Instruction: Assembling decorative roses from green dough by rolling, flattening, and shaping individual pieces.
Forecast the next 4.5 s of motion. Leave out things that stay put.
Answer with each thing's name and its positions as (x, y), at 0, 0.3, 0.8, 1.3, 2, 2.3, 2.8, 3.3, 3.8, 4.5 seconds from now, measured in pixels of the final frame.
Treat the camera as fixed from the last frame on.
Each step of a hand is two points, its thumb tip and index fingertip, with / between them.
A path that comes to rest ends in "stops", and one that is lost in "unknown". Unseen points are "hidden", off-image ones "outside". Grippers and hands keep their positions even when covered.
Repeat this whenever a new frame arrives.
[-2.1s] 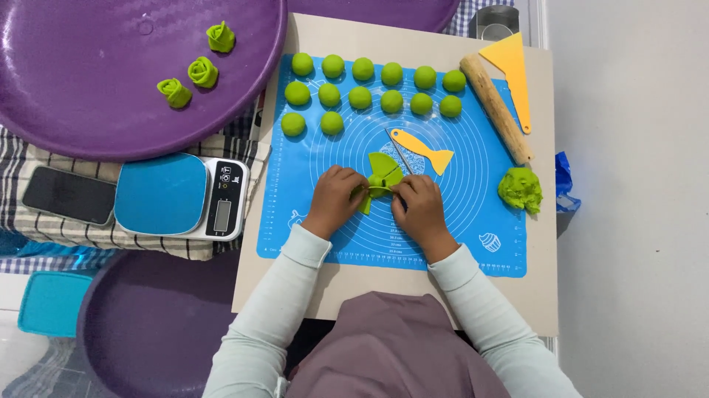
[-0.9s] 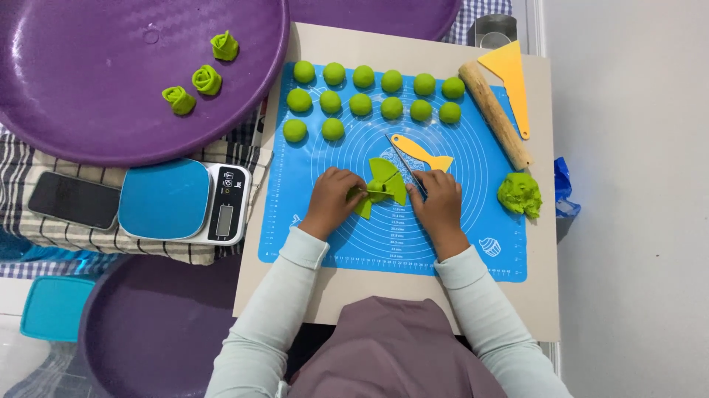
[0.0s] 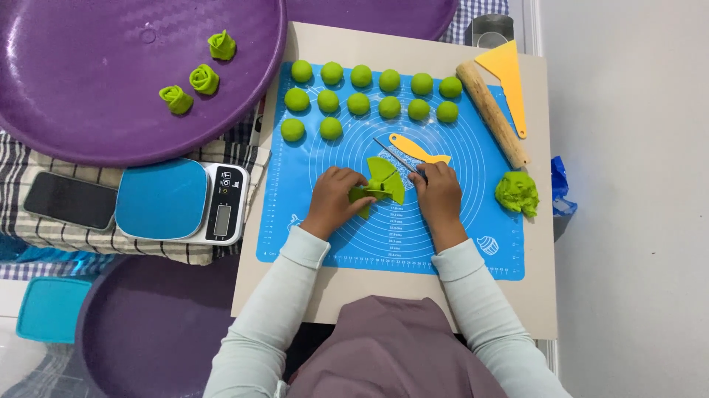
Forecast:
thin metal stick: (399, 158) (400, 158) (405, 158) (403, 158) (402, 160) (402, 163) (415, 149) (441, 167) (433, 198) (397, 205)
right hand: (411, 172)/(418, 170) (412, 170)/(418, 171) (416, 166)/(419, 171) (411, 169)/(417, 168) (413, 170)/(419, 171) (418, 167)/(420, 171) (428, 167)/(424, 156) (443, 174)/(438, 171) (406, 197)/(416, 193) (377, 201)/(382, 201)

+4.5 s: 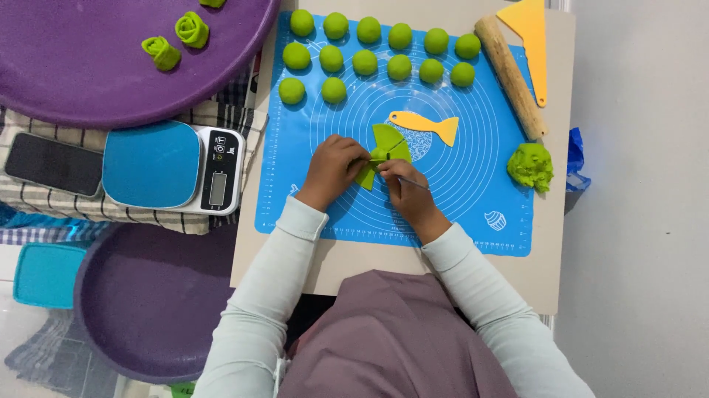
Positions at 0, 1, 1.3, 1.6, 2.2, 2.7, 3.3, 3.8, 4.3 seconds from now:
thin metal stick: (403, 178) (410, 184) (405, 180) (401, 177) (400, 178) (413, 182) (460, 123) (456, 125) (453, 123)
left hand: (363, 161)/(367, 160) (364, 163)/(367, 162) (364, 166)/(364, 166) (365, 170)/(364, 169) (366, 168)/(367, 163) (367, 167)/(368, 162) (366, 168)/(363, 140) stops
right hand: (383, 173)/(388, 174) (385, 175)/(390, 177) (382, 173)/(387, 175) (379, 171)/(384, 174) (381, 173)/(382, 178) (386, 175)/(394, 176) (445, 142)/(442, 125) (444, 144)/(437, 122) (441, 144)/(433, 123)

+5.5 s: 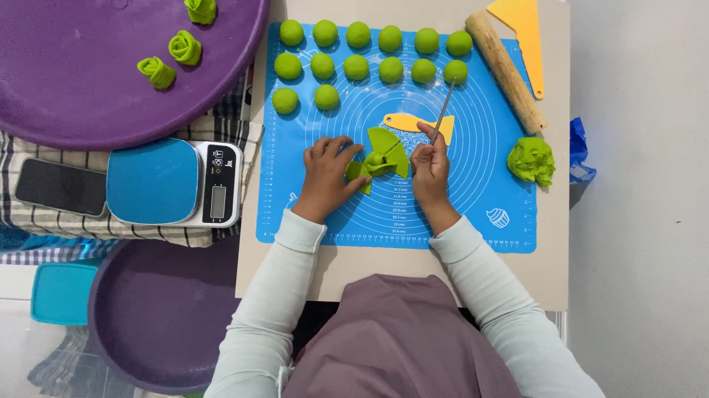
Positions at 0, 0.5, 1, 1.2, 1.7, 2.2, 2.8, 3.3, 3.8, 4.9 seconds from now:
left hand: (364, 178)/(361, 149) (365, 178)/(359, 148) (364, 178)/(359, 149) (363, 179)/(360, 148) (364, 179)/(360, 149) (378, 181)/(373, 148) (377, 180)/(373, 152) (377, 182)/(374, 154) (377, 183)/(374, 154) (365, 180)/(359, 148)

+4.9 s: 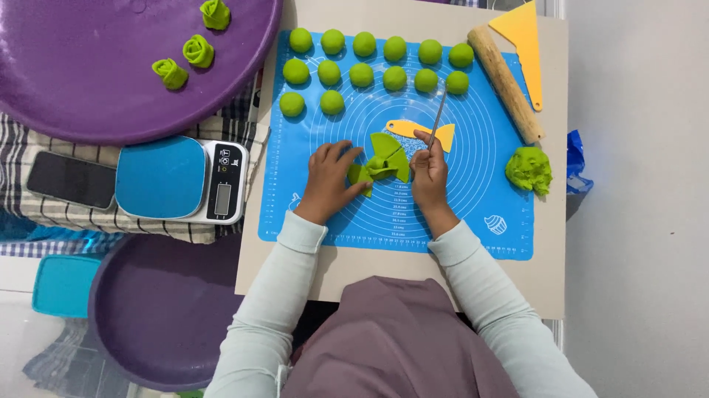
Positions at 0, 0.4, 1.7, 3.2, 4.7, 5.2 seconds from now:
thin metal stick: (436, 124) (482, 127) (425, 133) (427, 144) stops
left hand: (367, 182)/(361, 152) (369, 192)/(357, 163) (350, 172)/(348, 164) (351, 181)/(366, 164) (349, 172)/(355, 168) (350, 172)/(354, 165)
right hand: (427, 150)/(415, 132) (475, 147)/(457, 129) (433, 144)/(437, 135) (365, 185)/(372, 186) (368, 190)/(366, 183) (361, 195)/(366, 194)

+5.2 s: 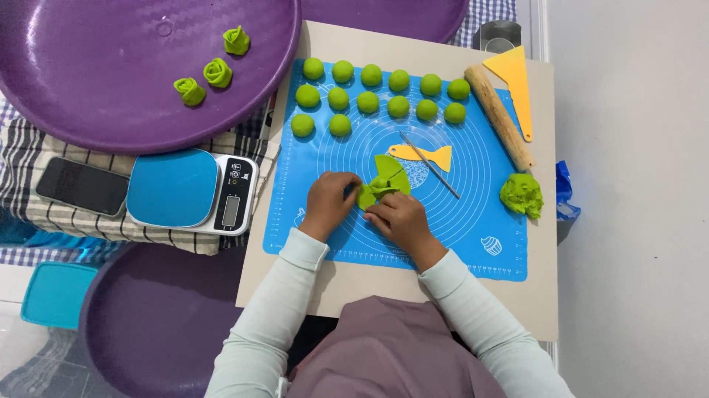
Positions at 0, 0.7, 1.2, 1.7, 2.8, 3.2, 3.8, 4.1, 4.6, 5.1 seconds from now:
thin metal stick: (430, 166) (434, 157) (429, 156) (484, 164) (453, 176) (448, 176) (451, 164) (416, 204) (379, 205) (377, 207)
left hand: (356, 190)/(361, 183) (351, 182)/(350, 169) (344, 176)/(345, 162) (349, 178)/(350, 165) (349, 179)/(350, 167) (349, 179)/(350, 166) (350, 178)/(350, 166) (328, 164)/(333, 152) (358, 189)/(367, 170) (355, 206)/(367, 172)
right hand: (367, 212)/(371, 211) (451, 179)/(454, 184) (443, 177)/(443, 179) (451, 178)/(461, 174) (475, 175)/(468, 177) (470, 175)/(460, 177) (468, 180)/(460, 170) (421, 216)/(415, 204) (394, 223)/(385, 211) (385, 224)/(380, 216)

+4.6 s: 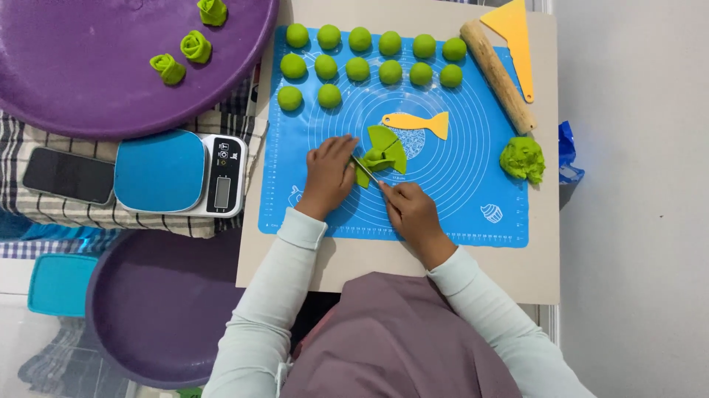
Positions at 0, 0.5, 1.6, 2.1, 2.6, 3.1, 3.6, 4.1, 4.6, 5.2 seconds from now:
thin metal stick: (372, 178) (371, 180) (361, 185) (352, 184) (344, 184) (354, 173) (345, 174) (344, 174) (340, 176) (348, 166)
left hand: (350, 163)/(359, 142) (349, 180)/(359, 145) (351, 193)/(361, 152) (342, 197)/(351, 157) (335, 201)/(341, 162) (351, 189)/(363, 152) (343, 189)/(350, 156) (357, 177)/(348, 147) (350, 176)/(341, 149) (356, 182)/(359, 153)
right hand: (389, 197)/(379, 185) (380, 198)/(374, 190) (366, 203)/(362, 194) (358, 209)/(350, 200) (355, 211)/(344, 195) (362, 203)/(354, 184) (354, 202)/(346, 187) (353, 202)/(345, 181) (347, 206)/(343, 185) (360, 199)/(350, 180)

